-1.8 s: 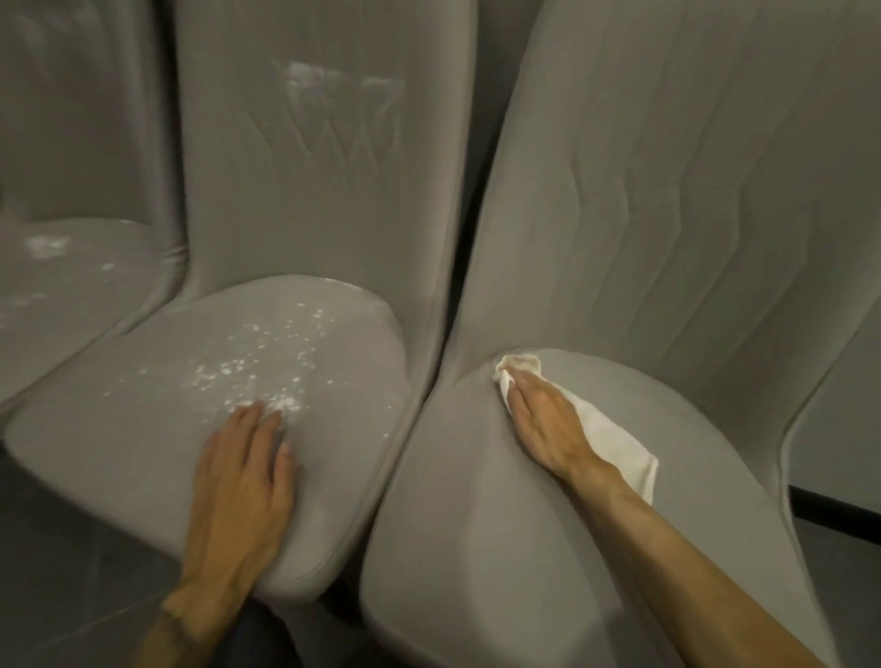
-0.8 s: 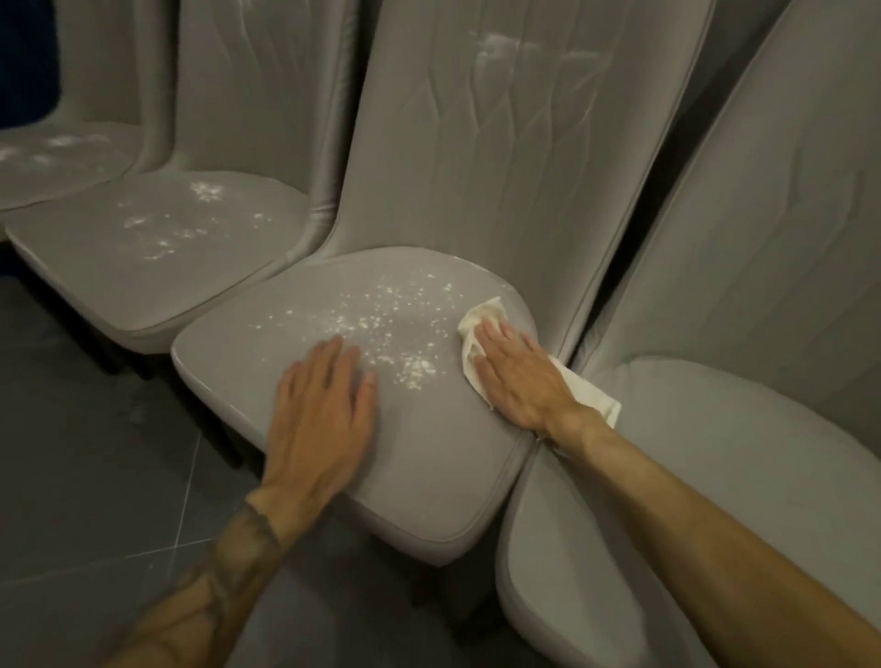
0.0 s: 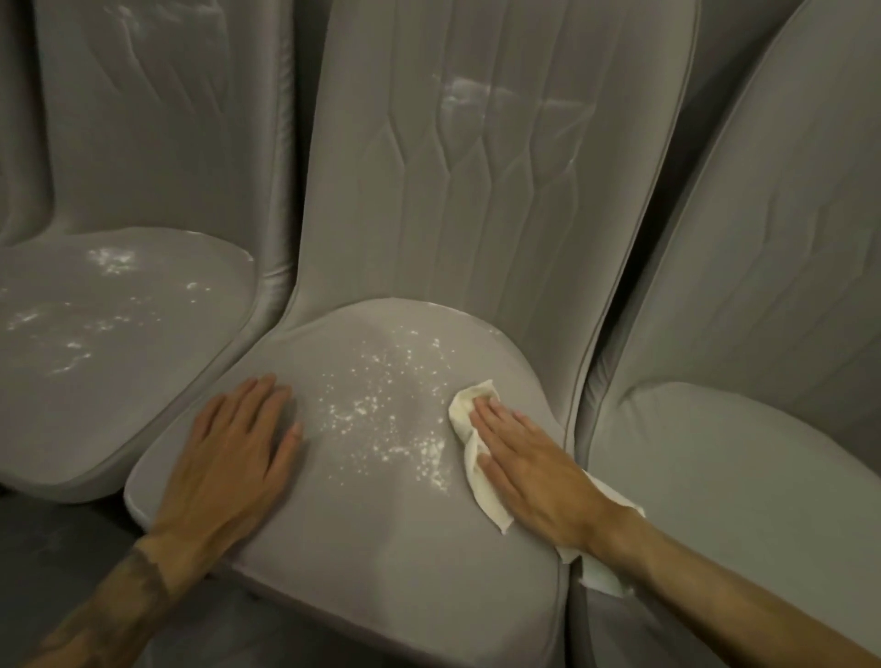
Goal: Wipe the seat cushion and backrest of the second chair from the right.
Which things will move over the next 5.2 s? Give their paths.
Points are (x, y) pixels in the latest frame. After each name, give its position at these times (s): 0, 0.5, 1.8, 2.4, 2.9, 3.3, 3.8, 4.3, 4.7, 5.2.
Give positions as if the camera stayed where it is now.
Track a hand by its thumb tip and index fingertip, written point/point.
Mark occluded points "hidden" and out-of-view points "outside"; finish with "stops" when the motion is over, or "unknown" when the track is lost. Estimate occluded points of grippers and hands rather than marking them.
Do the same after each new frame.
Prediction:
white cleaning cloth: (530, 479) (521, 439) (507, 402) (482, 423) (466, 486) (485, 486) (444, 482) (388, 505) (428, 497) (459, 493)
left hand: (297, 431)/(281, 400) (296, 432)/(286, 401) (285, 433)/(279, 400) (286, 433)/(280, 401) (286, 432)/(278, 401) (249, 414)/(241, 378) (252, 411)/(240, 374) (246, 410)/(236, 373) stops
right hand: (484, 455)/(474, 404) (479, 403)/(482, 367) (477, 363)/(482, 331) (436, 380)/(445, 345) (408, 445)/(417, 396) (433, 450)/(447, 400) (393, 458)/(404, 407) (330, 488)/(332, 428) (368, 472)/(377, 417) (401, 453)/(407, 408)

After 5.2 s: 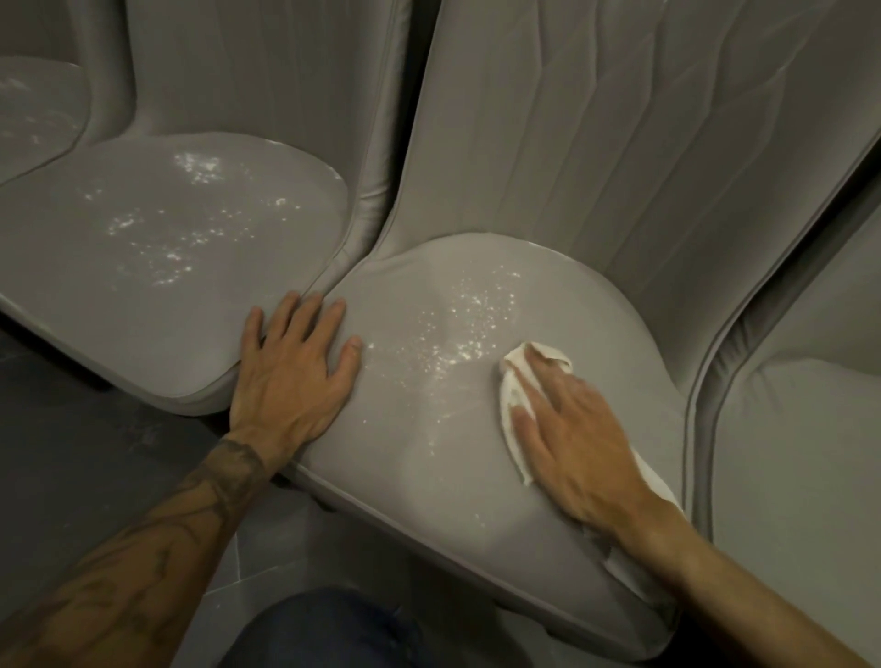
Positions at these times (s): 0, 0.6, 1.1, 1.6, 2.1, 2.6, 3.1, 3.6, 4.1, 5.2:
white cleaning cloth: (581, 455) (600, 368) (547, 333) (509, 342) (481, 378) (455, 350) (415, 355) (418, 390) (352, 452) (352, 459)
left hand: (352, 341)/(335, 302) (352, 341)/(334, 300) (351, 340)/(336, 303) (350, 342)/(333, 306) (347, 341)/(333, 307) (338, 338)/(332, 308) (273, 331)/(271, 309) (265, 328)/(272, 307) (248, 320)/(273, 300) (247, 337)/(242, 299)
right hand: (521, 405)/(519, 357) (560, 312)/(562, 291) (490, 294)/(493, 266) (451, 305)/(446, 277) (420, 351)/(409, 311) (398, 314)/(388, 282) (354, 323)/(338, 290) (352, 356)/(340, 308) (253, 443)/(245, 394) (285, 436)/(289, 376)

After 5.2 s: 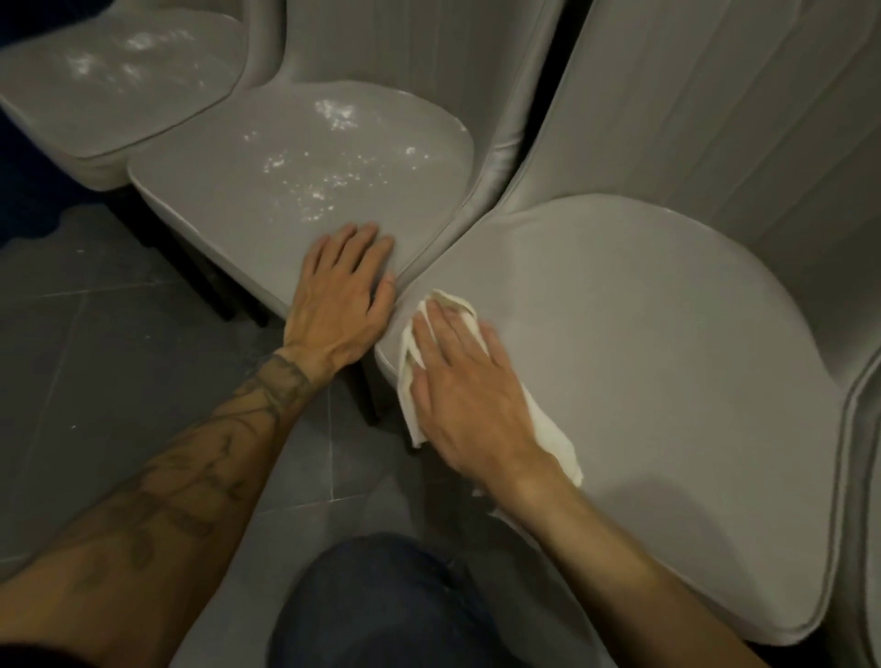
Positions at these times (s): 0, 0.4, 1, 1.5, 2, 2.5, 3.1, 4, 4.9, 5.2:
white cleaning cloth: (479, 399) (485, 402) (720, 563) (602, 481) (751, 353) (712, 314) (598, 257) (556, 274) (878, 158) outside
left hand: (388, 274)/(381, 239) (385, 275)/(380, 240) (391, 281)/(382, 238) (395, 282)/(385, 240) (439, 275)/(426, 243) (502, 245)/(486, 224) (491, 252)/(485, 229) (491, 244)/(483, 229) (630, 83)/(633, 32) outside
right hand: (423, 368)/(424, 315) (422, 376)/(430, 319) (664, 522)/(660, 453) (553, 454)/(557, 389) (751, 276)/(759, 260) (722, 246)/(732, 243) (599, 194)/(610, 189) (531, 217)/(547, 197) outside outside

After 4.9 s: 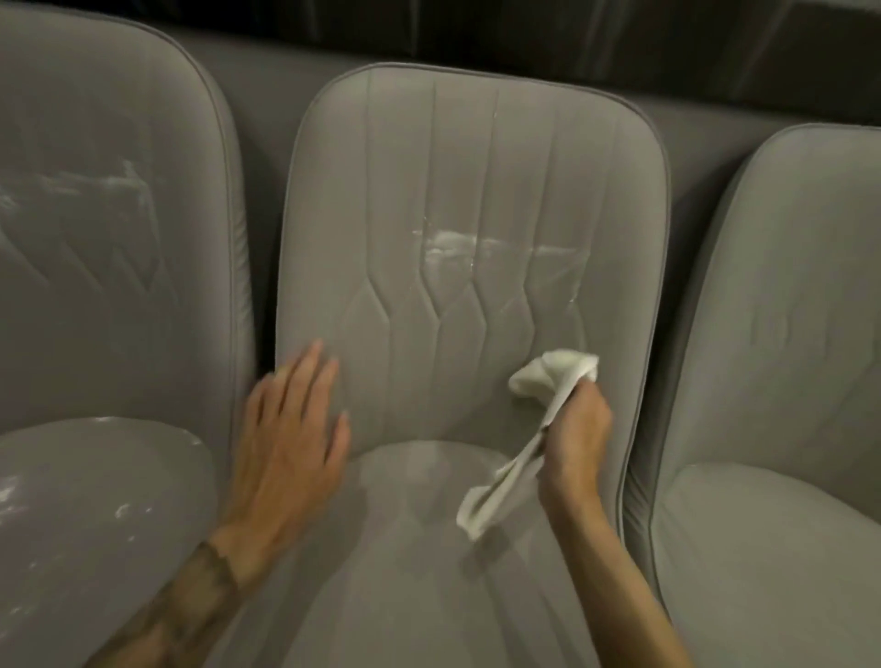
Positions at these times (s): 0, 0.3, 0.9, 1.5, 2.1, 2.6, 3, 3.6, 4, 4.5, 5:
white cleaning cloth: (540, 420) (639, 187) (562, 280) (550, 324) (588, 217) (558, 233) (523, 303) (521, 369) (495, 394) (520, 315) (503, 249)
left hand: (339, 413)/(325, 364) (371, 258)/(360, 190) (378, 236)/(365, 167) (365, 233)/(364, 165) stops
right hand: (564, 374)/(526, 369) (645, 150)/(665, 116) (508, 279)/(534, 219) (512, 311)/(516, 257) (545, 183)/(582, 120) (522, 202)/(552, 137) (484, 287)/(491, 230) (491, 348)/(495, 302) (467, 383)/(466, 340) (503, 298)/(518, 245) (473, 225)/(492, 163)

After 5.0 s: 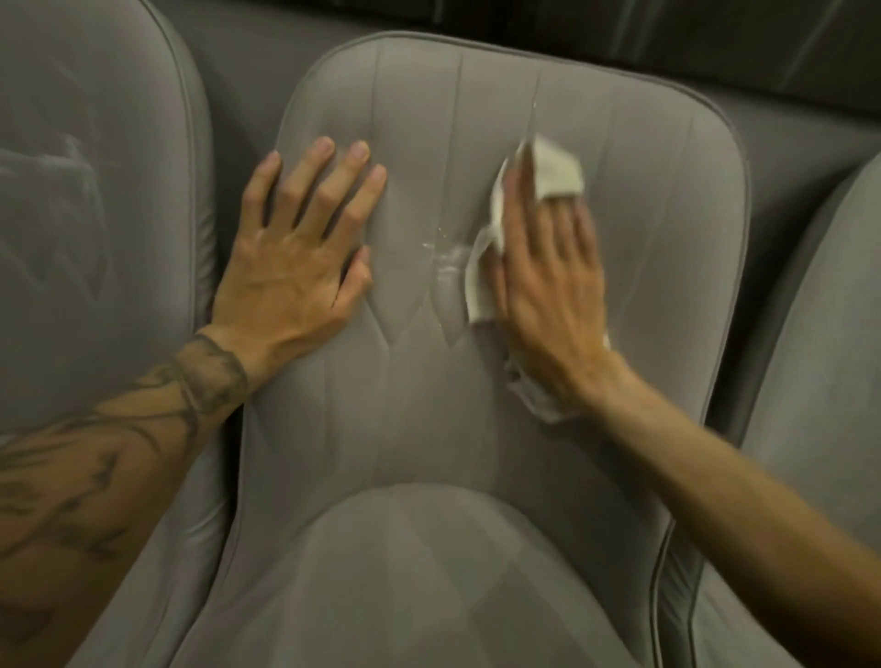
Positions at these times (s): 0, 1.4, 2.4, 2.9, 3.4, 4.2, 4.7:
white cleaning cloth: (534, 273) (470, 361) (447, 430) (494, 310) (419, 266) (306, 370) (335, 400)
left hand: (358, 244)/(364, 159) (351, 240)/(364, 159) (353, 239)/(363, 161) (351, 237)/(363, 157) (285, 277)/(246, 189) (247, 263)/(238, 201) (250, 266)/(243, 200)
right hand: (497, 241)/(528, 164) (446, 346)/(437, 292) (437, 421)/(416, 370) (480, 286)/(505, 218) (385, 230)/(396, 157) (271, 342)/(268, 275) (314, 387)/(300, 327)

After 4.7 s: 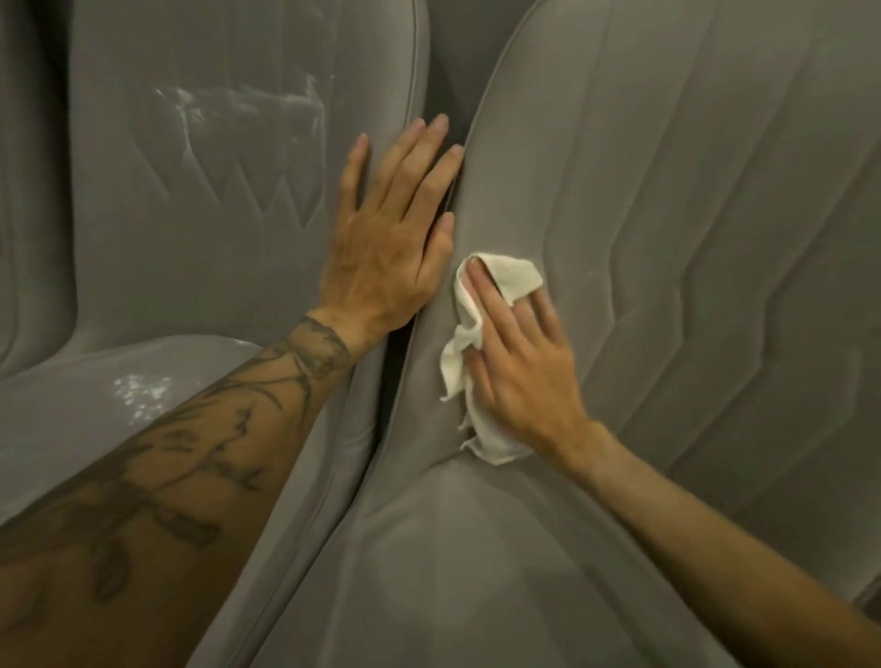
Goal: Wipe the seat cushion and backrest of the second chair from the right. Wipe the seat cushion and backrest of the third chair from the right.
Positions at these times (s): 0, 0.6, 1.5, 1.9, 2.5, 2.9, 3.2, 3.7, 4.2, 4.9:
white cleaning cloth: (493, 353) (575, 250) (440, 405) (475, 360) (241, 490) (91, 594) (249, 486) (263, 445) (267, 430) (174, 512)
left hand: (439, 209)/(445, 142) (429, 200)/(420, 129) (431, 197)/(423, 127) (429, 198)/(423, 130) (68, 489)/(58, 417) outside outside outside outside outside
right hand: (473, 337)/(473, 276) (554, 210)/(570, 140) (433, 401)/(407, 353) (461, 332)/(468, 272) (256, 399)/(255, 325) (52, 631)/(74, 562) (204, 494)/(250, 470) (239, 435)/(264, 393) (252, 405)/(284, 372) (149, 488)/(179, 429)

